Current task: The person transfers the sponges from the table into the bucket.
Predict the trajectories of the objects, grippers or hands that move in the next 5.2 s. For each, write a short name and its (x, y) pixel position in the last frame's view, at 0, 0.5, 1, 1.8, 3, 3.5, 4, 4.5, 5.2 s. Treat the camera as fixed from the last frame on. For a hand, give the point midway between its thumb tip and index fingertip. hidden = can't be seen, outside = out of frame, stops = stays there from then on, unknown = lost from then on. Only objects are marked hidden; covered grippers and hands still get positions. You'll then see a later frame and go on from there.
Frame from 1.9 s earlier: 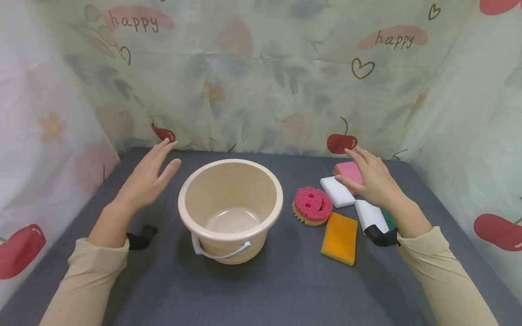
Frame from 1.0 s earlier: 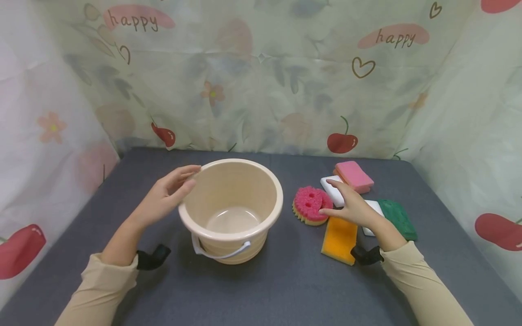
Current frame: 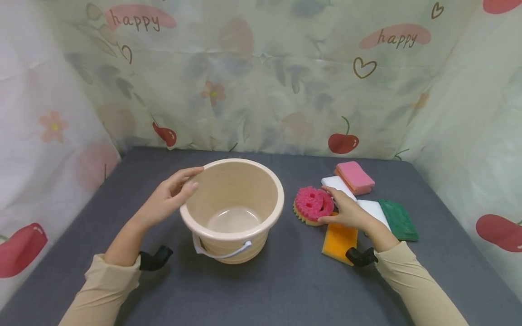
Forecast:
round pink smiley sponge: (313, 205) (314, 202) (315, 191) (314, 176) (302, 157) (281, 162) (263, 170) (252, 180) (243, 191)
right hand: (318, 201) (318, 197) (322, 188) (322, 179) (311, 163) (292, 168) (275, 175) (264, 184) (255, 192)

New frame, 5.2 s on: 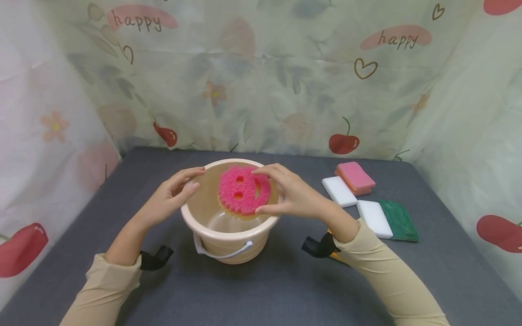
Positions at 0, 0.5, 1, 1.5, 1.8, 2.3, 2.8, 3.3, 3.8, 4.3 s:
round pink smiley sponge: (244, 191) (242, 222) stops
right hand: (256, 192) (254, 195) (261, 191) (290, 176) (312, 169) (339, 168) (356, 171) (358, 177) stops

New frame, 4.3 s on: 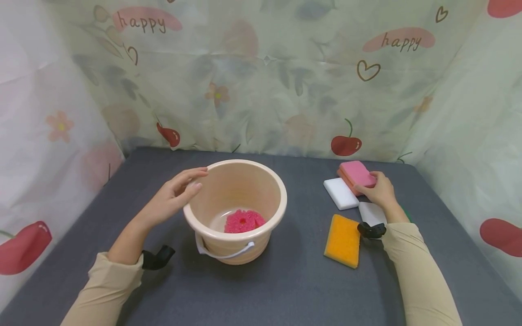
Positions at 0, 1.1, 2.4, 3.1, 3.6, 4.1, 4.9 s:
pink rectangular sponge: (356, 176) (355, 164) (341, 156) (327, 154) (317, 152) (307, 153) (279, 163)
right hand: (360, 178) (359, 168) (346, 160) (334, 160) (326, 160) (318, 161) (294, 170)

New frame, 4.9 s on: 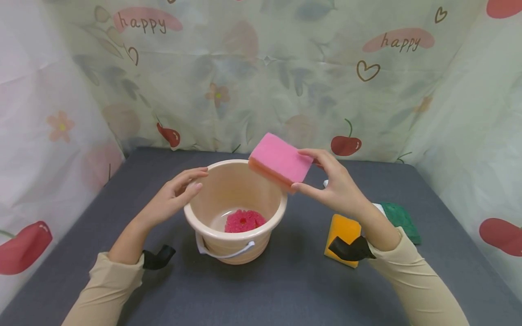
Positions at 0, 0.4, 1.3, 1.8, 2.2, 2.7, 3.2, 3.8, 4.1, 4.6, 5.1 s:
pink rectangular sponge: (280, 162) (265, 168) (248, 189) (243, 194) (241, 198) (240, 218) stops
right hand: (295, 170) (282, 177) (266, 192) (261, 197) (259, 200) (260, 200) (272, 193) (303, 176) (315, 171) (332, 172) (339, 179)

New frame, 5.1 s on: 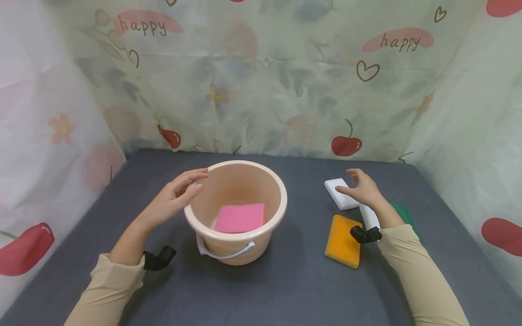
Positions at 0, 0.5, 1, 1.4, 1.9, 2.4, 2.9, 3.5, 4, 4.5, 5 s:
white rectangular sponge: (340, 194) (340, 194) (340, 192) (341, 191) (341, 185) (340, 177) (338, 169) (331, 161) (324, 156) (314, 151) (304, 151)
right hand: (339, 179) (340, 187) (339, 193) (339, 192) (340, 186) (339, 180) (338, 174) (333, 168) (329, 166) (323, 164) (313, 163)

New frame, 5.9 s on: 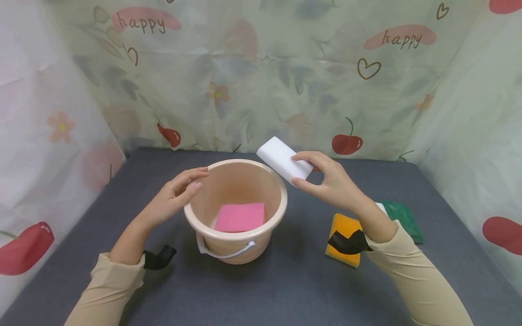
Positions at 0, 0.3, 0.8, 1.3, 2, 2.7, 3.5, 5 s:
white rectangular sponge: (285, 161) (277, 165) (266, 168) (258, 172) (252, 177) (244, 180) (240, 184) (243, 198)
right hand: (292, 171) (286, 175) (277, 178) (270, 182) (264, 185) (256, 187) (251, 189) (308, 176)

